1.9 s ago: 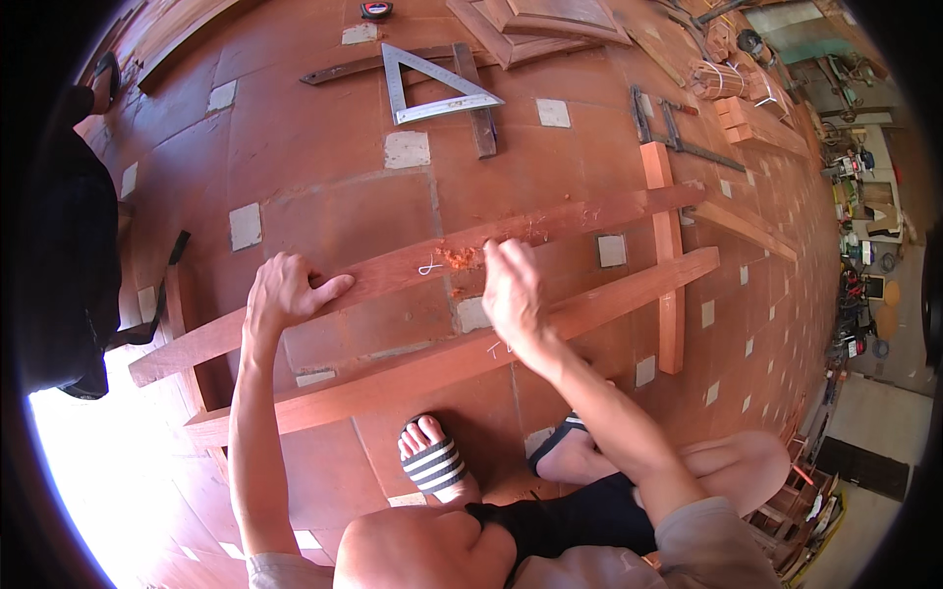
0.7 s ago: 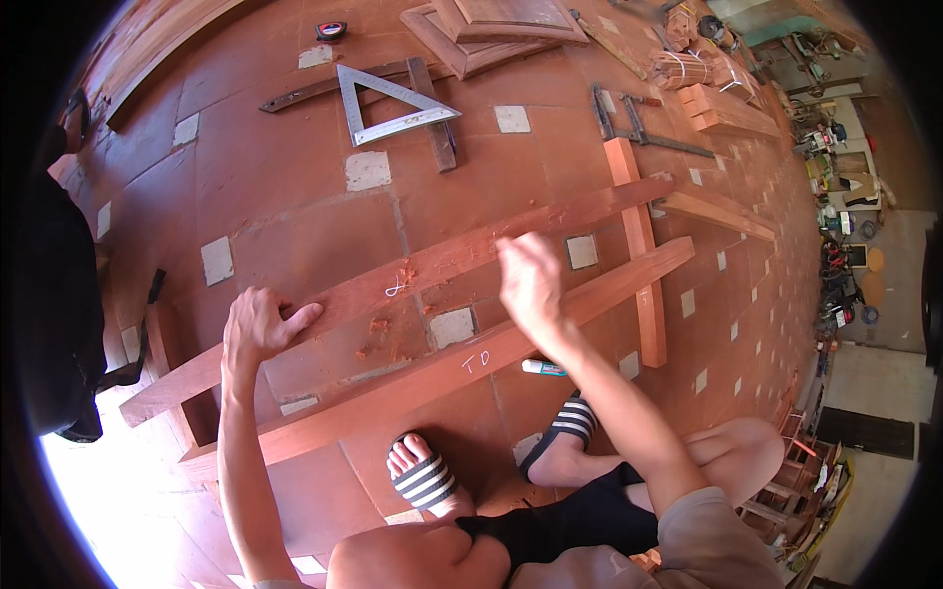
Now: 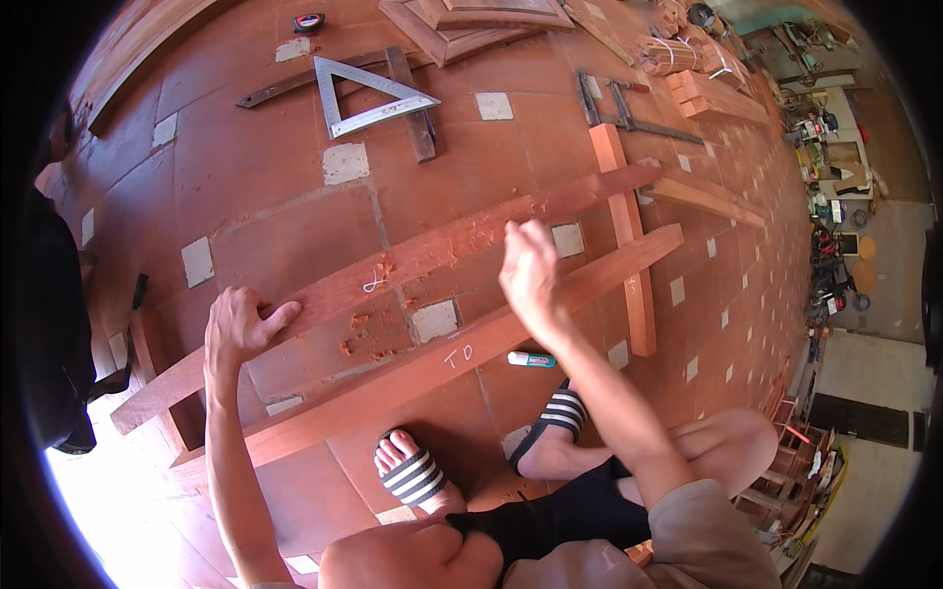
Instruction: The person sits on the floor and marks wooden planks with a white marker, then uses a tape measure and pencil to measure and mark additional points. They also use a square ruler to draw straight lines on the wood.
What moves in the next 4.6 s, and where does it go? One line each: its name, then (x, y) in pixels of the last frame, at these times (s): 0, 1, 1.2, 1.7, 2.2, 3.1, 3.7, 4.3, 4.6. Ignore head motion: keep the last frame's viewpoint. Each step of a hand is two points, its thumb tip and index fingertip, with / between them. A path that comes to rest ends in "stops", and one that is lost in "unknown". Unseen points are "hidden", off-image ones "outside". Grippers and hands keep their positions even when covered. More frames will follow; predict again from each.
teal white-ink marker pen: (536, 359) (536, 359) (536, 359) (536, 359) (536, 359) (532, 359) (486, 386) (492, 346) (593, 245)
white marker cap: (517, 358) (517, 358) (517, 358) (517, 358) (517, 358) (516, 357) (456, 393) (377, 380) (340, 372)
left hand: (293, 305)/(261, 319) (291, 305)/(259, 319) (293, 305)/(266, 313) (293, 307)/(265, 313) (284, 306)/(262, 310) (306, 345)/(268, 324) (466, 422)/(436, 383) (466, 391)/(442, 385) (356, 372)/(339, 376)
right hand: (503, 247)/(499, 234) (439, 267)/(435, 266) (557, 214)/(553, 218) (542, 215)/(539, 217) (513, 211)/(512, 213) (534, 361)/(538, 343) (473, 400)/(471, 376) (492, 289)/(493, 321) (573, 223)/(559, 234)

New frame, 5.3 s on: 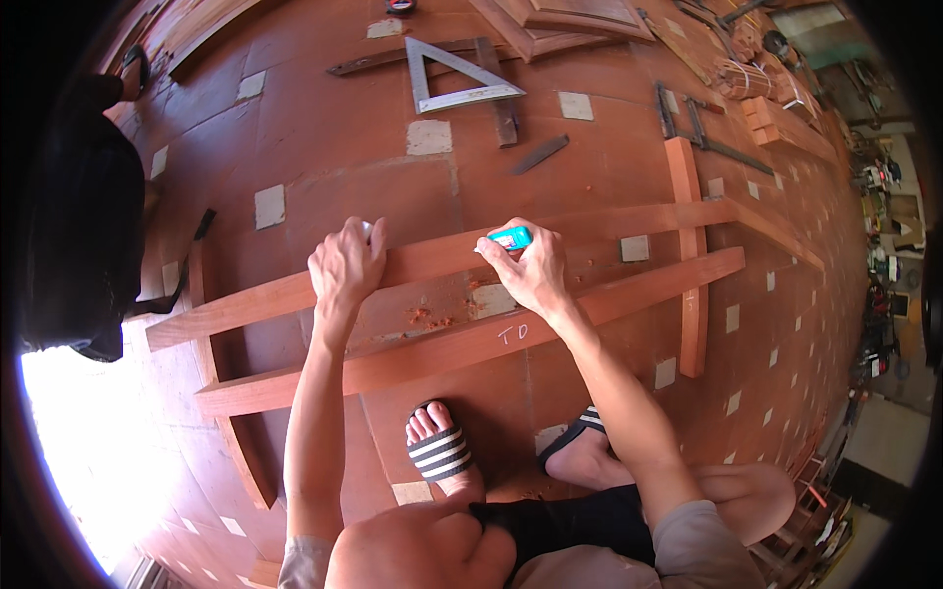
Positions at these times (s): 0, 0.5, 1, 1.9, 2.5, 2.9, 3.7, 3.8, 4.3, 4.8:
long reddish wooden plank: (439, 256) (417, 261) (423, 260) (427, 258) (438, 255) (438, 255) (461, 249) (459, 245) (484, 214) (499, 206)
teal white-ink marker pen: (508, 239) (475, 243) (501, 235) (514, 241) (483, 287) (483, 342) (648, 356) (678, 352) (631, 350) (642, 354)
white marker cap: (367, 228) (375, 228) (374, 226) (374, 227) (432, 287) (452, 341) (620, 354) (652, 347) (610, 346) hidden
left hand: (366, 228)/(363, 233) (384, 222)/(367, 243) (385, 221)/(367, 246) (391, 226)/(367, 242) (438, 295)/(429, 283) (454, 337)/(442, 335) (434, 282)/(418, 236) (432, 276)/(411, 238) (420, 240)/(393, 225) (419, 207)/(380, 222)
right hand: (481, 241)/(494, 249) (450, 244)/(465, 247) (472, 233)/(486, 239) (488, 238)/(497, 239) (461, 289)/(465, 278) (461, 346)/(474, 339) (649, 355)/(649, 356) (679, 355)/(676, 350) (633, 360)/(636, 350) (636, 291)/(621, 300)

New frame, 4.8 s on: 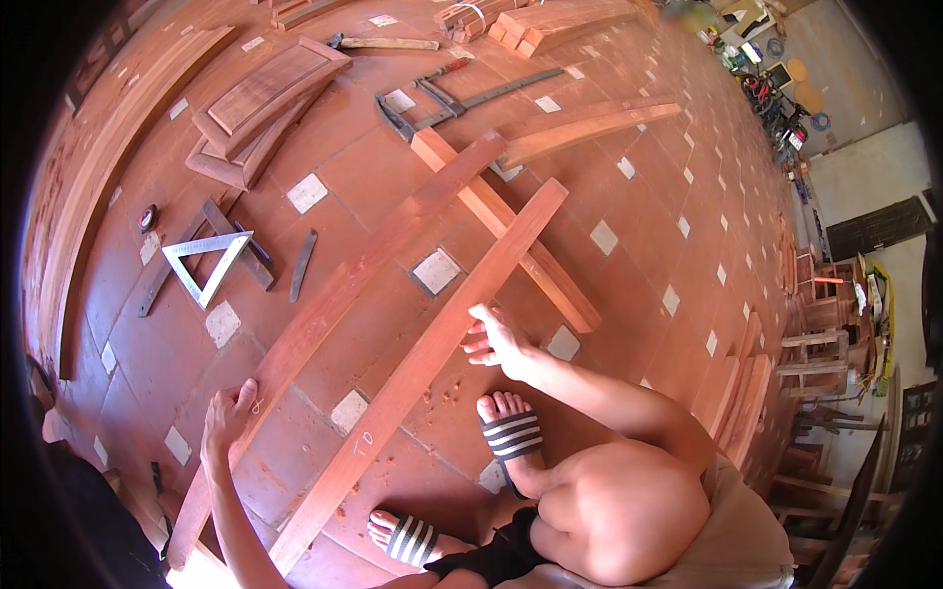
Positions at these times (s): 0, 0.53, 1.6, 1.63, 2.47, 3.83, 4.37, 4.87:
long reddish wooden plank: (306, 331) (304, 314) (277, 354) (277, 354) (278, 346) (311, 402) (394, 368) (391, 388)
long reddish wooden plank: (405, 383) (411, 394) (436, 436) (438, 437) (436, 431) (434, 414) (406, 394) (408, 413)
left hand: (253, 382)/(246, 404) (230, 362)/(221, 404) (241, 358)/(237, 375) (241, 358)/(236, 376) (240, 356)/(239, 395) (301, 424)/(290, 430) (341, 457)/(305, 472) (364, 452)/(333, 462)
right hand: (469, 308)/(470, 318) (459, 323)/(458, 326) (504, 328)/(484, 326) (505, 328)/(484, 325) (499, 327)/(478, 321) (491, 321)/(486, 325) (471, 328)/(469, 334) (475, 329)/(472, 334)

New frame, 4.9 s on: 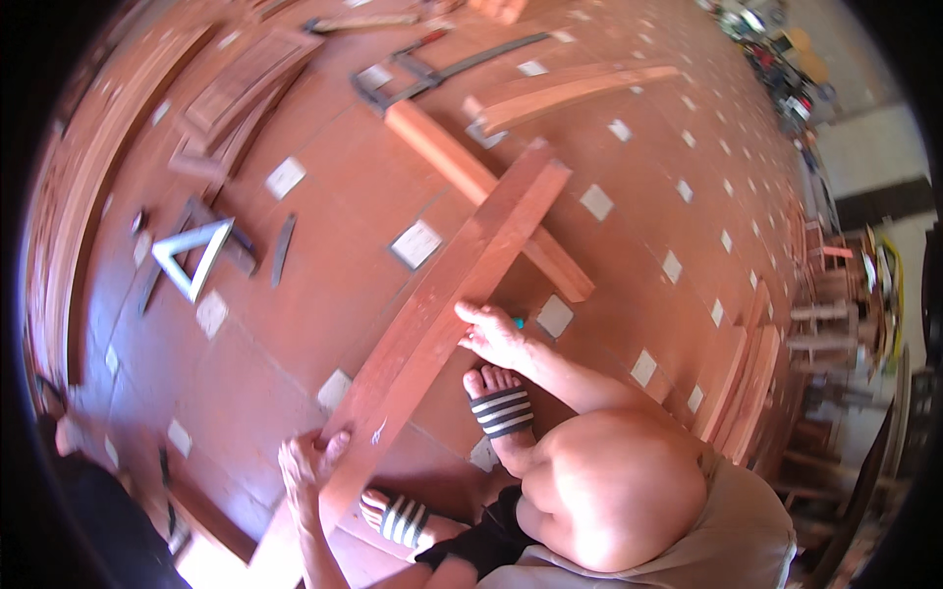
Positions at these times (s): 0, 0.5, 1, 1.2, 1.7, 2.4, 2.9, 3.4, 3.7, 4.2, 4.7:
long reddish wooden plank: (376, 368) (337, 394) (305, 471) (303, 480) (324, 467) (375, 354) (307, 467) (297, 496) (311, 486) (318, 465) (302, 465)
long reddish wooden plank: (408, 390) (382, 421) (374, 447) (373, 439) (340, 483) (398, 382) (320, 489) (325, 515) (322, 512) (328, 490) (306, 489)
left hand: (351, 434)/(326, 445) (329, 415)/(322, 431) (338, 407)/(335, 433) (347, 407)/(339, 432) (356, 458)/(314, 431) (330, 503)/(278, 469) (327, 489)/(289, 460) (330, 476)/(303, 456) (334, 487)/(304, 464) (356, 493)/(308, 468) (336, 485)/(289, 453)
right hand: (460, 304)/(458, 309) (471, 298)/(462, 293) (490, 274)/(471, 280) (486, 268)/(468, 278) (496, 320)/(431, 272) (434, 358)/(372, 327) (431, 361)/(380, 332) (441, 354)/(385, 321) (436, 361)/(381, 326) (450, 366)/(394, 333) (436, 370)/(386, 332)

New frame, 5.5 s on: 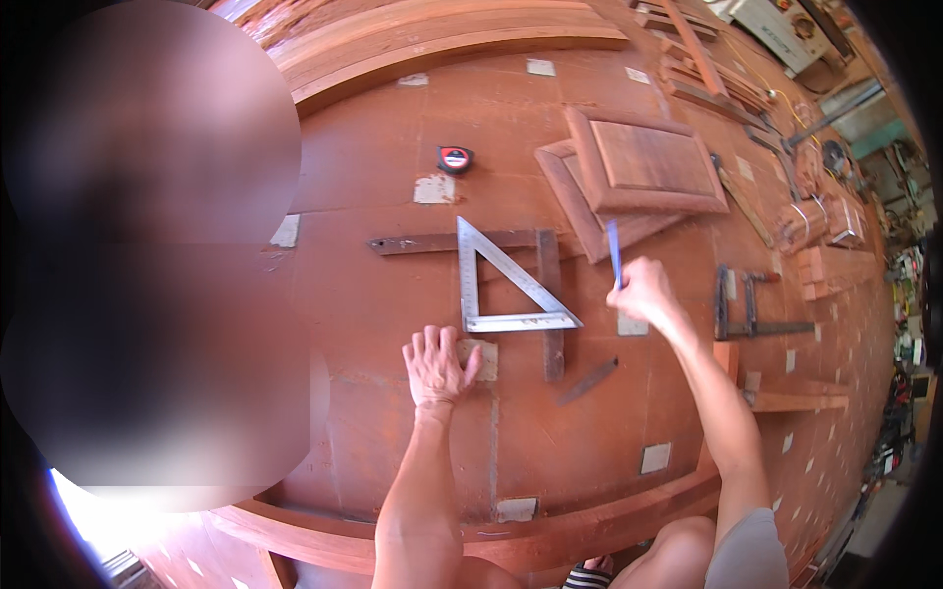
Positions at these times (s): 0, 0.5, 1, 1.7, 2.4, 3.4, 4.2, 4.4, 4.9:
red and black tape measure: (454, 158) (452, 156) (635, 328) (671, 531) (779, 457) (704, 505) (737, 479) stops
blue pen: (614, 255) (458, 170) (714, 311) (705, 516) (786, 452) (706, 505) (740, 477) stops
left hand: (477, 349)/(454, 339) (486, 351)/(460, 336) (481, 336)/(456, 326) (632, 500)/(628, 480) (272, 510)/(271, 510) (284, 494)/(283, 486) (611, 505)/(599, 501) (691, 507)/(675, 518) (688, 502)/(671, 516)
right hand: (611, 288)/(616, 293) (445, 173)/(455, 151) (659, 295)/(626, 290) (678, 520)/(674, 492) (765, 455)/(763, 451) (696, 503)/(695, 500) (725, 476)/(727, 473) stops

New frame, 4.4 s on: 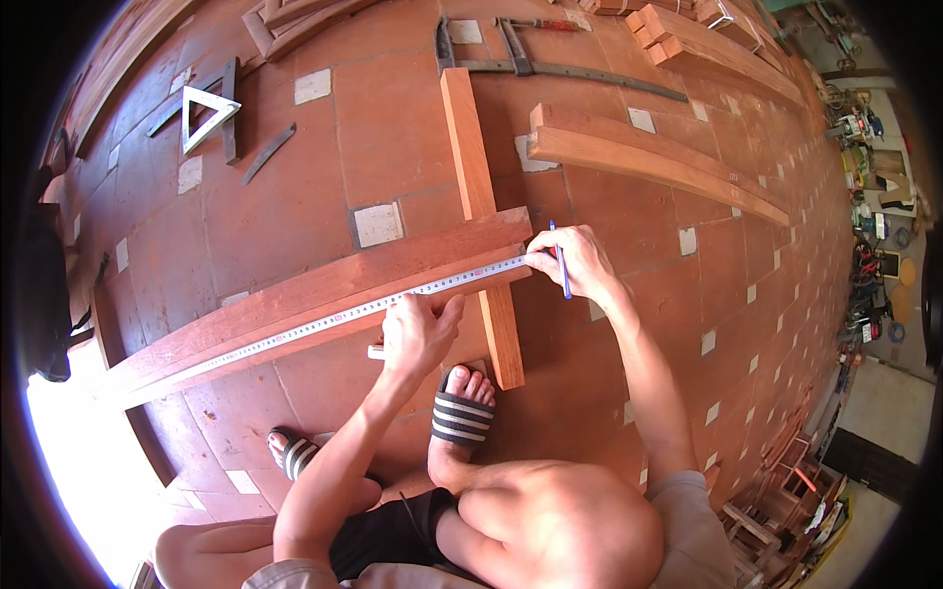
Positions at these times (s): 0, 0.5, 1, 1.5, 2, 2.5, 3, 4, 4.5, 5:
long reddish wooden plank: (302, 292) (302, 292) (302, 292) (302, 292) (296, 291) (298, 269) (291, 267) (291, 266) (310, 282) (232, 320)
red and black tape measure: (542, 258) (539, 258) (544, 267) (546, 260) (540, 288) (498, 364) (467, 382) (491, 358) (573, 294) hidden
blue pen: (560, 261) (557, 262) (562, 272) (564, 263) (559, 295) (513, 368) (480, 387) (507, 378) (572, 309) (586, 293)
left hand: (458, 297)/(450, 322) (470, 297)/(455, 323) outside outside (313, 270)/(290, 282) (304, 237)/(279, 264) (302, 230)/(286, 265) (281, 226)/(256, 256) (303, 257)/(275, 286) (309, 276)/(292, 251)
right hand: (525, 256)/(533, 253) (525, 259)/(532, 256) (530, 266)/(542, 267) (533, 257)/(540, 258) (531, 284)/(538, 283) (492, 363)/(499, 360) (462, 379)/(467, 382) (482, 361)/(484, 358) (566, 280)/(568, 282) (576, 269)/(577, 264)

